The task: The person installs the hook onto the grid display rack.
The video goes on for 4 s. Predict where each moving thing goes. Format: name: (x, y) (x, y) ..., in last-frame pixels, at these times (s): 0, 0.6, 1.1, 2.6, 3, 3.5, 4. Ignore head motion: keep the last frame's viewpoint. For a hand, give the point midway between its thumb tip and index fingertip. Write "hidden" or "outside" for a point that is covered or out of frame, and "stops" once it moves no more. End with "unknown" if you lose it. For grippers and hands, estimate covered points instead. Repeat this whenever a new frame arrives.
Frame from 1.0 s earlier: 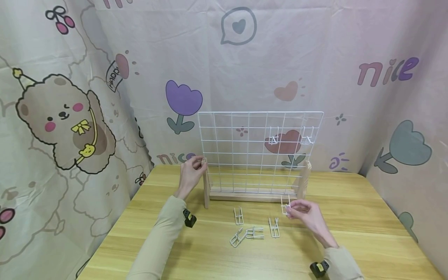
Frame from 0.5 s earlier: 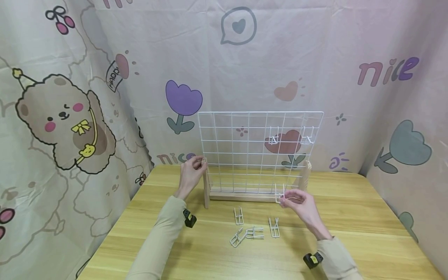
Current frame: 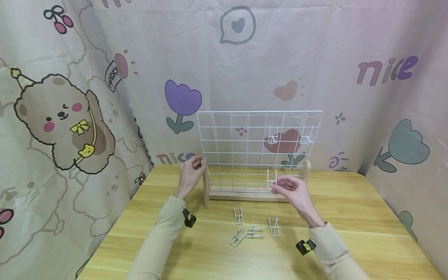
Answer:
white wire hook: (272, 180) (262, 164) (254, 155) (242, 133) stops
right hand: (271, 186) (261, 170) (252, 160) (239, 139) stops

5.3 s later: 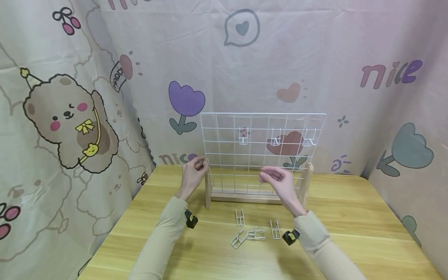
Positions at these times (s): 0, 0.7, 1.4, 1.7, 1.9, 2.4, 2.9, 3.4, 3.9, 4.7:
right hand: (258, 173) (274, 220) (278, 218) (278, 222) (279, 223) (279, 224) (280, 224) (279, 226) stops

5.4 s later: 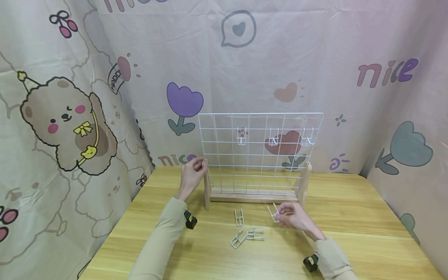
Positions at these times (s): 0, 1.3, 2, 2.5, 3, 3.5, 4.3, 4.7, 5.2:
white wire hook: (274, 213) (250, 184) (233, 165) (225, 154) (218, 145) (212, 139) (208, 133) (208, 136) (209, 136)
right hand: (273, 219) (247, 188) (230, 170) (221, 160) (213, 150) (207, 143) (204, 136) (204, 140) (205, 141)

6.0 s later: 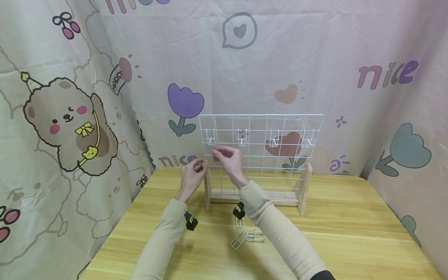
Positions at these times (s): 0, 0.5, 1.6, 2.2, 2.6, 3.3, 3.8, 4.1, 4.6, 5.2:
white wire hook: (255, 236) (255, 236) (255, 236) (261, 231) (270, 227) stops
right hand: (208, 150) (220, 166) (248, 230) (256, 227) (265, 221) (269, 227) (268, 228) (268, 229) (269, 230) (270, 232)

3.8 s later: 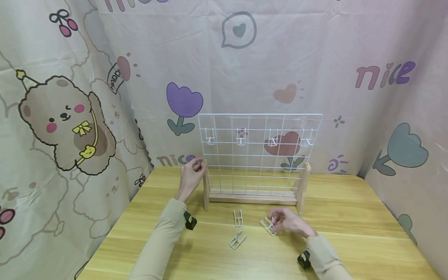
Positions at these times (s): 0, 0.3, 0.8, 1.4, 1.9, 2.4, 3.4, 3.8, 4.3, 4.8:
white wire hook: (269, 226) (269, 226) (269, 227) (269, 227) (269, 228) (268, 228) (267, 227) (267, 223) (271, 212) (274, 203)
right hand: (267, 228) (267, 228) (267, 229) (269, 232) (270, 232) (269, 232) (269, 231) (268, 228) (271, 218) (274, 208)

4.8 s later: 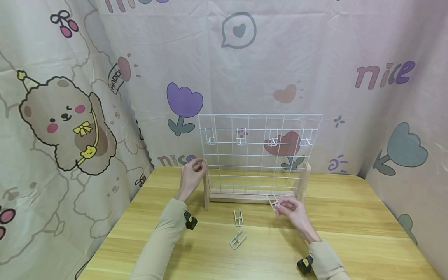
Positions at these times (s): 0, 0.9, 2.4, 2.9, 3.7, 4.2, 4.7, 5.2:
white wire hook: (274, 203) (280, 192) (285, 178) (286, 174) (286, 173) (286, 175) stops
right hand: (274, 208) (279, 197) (284, 181) (285, 179) (285, 177) (284, 179) stops

